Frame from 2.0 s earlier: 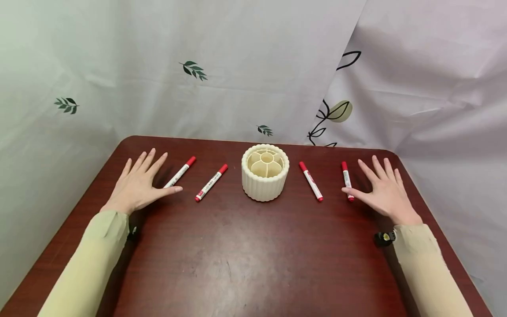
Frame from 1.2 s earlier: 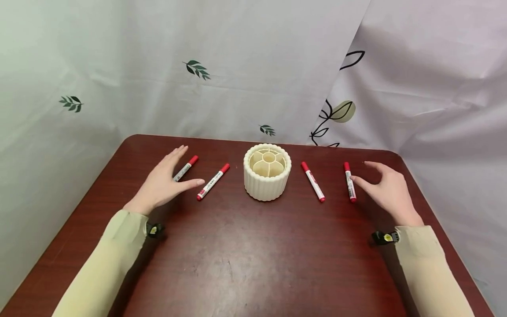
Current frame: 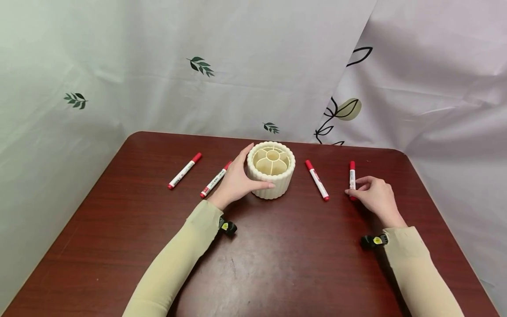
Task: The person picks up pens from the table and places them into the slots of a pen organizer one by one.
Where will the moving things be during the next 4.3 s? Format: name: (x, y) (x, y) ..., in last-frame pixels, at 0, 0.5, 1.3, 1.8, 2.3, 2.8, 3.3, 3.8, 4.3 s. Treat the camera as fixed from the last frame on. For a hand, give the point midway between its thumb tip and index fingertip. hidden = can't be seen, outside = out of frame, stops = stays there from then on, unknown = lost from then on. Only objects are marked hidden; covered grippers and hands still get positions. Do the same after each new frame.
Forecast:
white marker with red cap: (353, 180) (356, 176) (356, 154) (345, 141) (333, 130) (328, 133) (310, 142) (290, 156) (288, 158)
right hand: (352, 189) (360, 183) (371, 157) (363, 141) (352, 128) (345, 121) (322, 127) (290, 144) (285, 150)

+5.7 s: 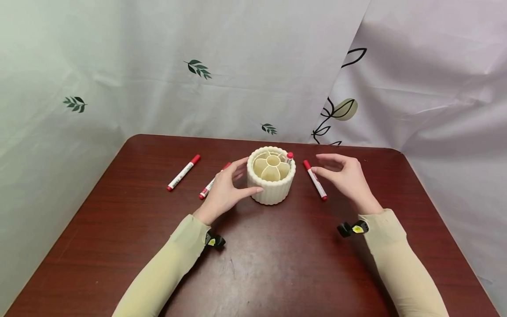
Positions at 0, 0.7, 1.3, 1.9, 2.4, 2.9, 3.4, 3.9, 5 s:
white marker with red cap: (315, 180) (315, 180) (313, 179) (315, 179) (321, 169) (323, 149) (318, 138) (314, 143) (288, 165)
left hand: (253, 173) (259, 166) (263, 166) (256, 168) stops
right hand: (313, 163) (315, 175) (315, 187) (320, 186) (329, 172) (337, 145) (336, 130) (328, 130) (288, 156)

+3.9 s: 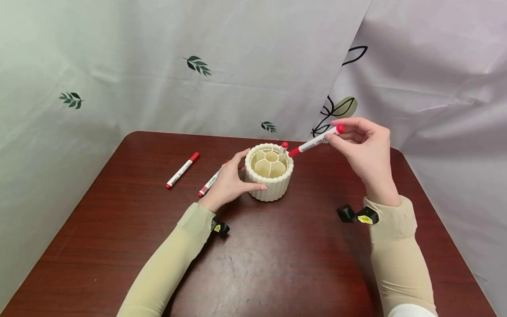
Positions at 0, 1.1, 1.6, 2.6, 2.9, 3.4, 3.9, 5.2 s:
white marker with red cap: (316, 141) (289, 163) (287, 164) (286, 153) stops
white marker with red cap: (213, 179) (213, 179) (213, 179) (213, 179) (213, 179) (213, 179) (213, 179) (213, 168)
left hand: (254, 168) (254, 168) (253, 169) (251, 175) (249, 183) (222, 175) (206, 186) (195, 170)
right hand: (329, 128) (288, 154) (286, 157) (278, 166) stops

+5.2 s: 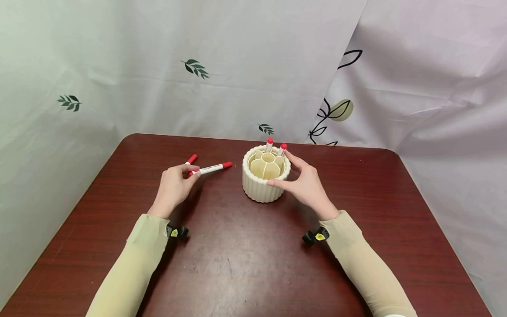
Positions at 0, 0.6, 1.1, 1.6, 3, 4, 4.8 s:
white marker with red cap: (210, 169) (205, 146) (215, 126) (237, 124) (251, 153) stops
left hand: (193, 171) (186, 137) (193, 110) (223, 105) (241, 142) (185, 151) (169, 172)

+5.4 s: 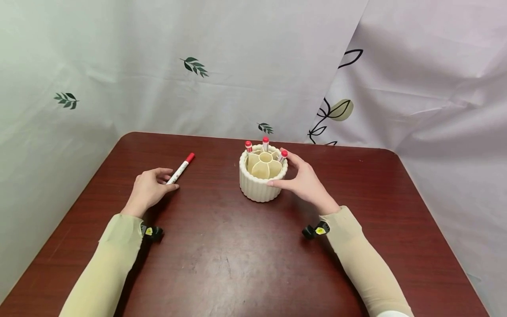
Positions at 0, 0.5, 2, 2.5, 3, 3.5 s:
white marker with red cap: (179, 172) (180, 171) (196, 145) (215, 134) (239, 145) (248, 159)
left hand: (169, 180) (168, 183) (179, 133) (199, 120) (229, 131) (242, 148)

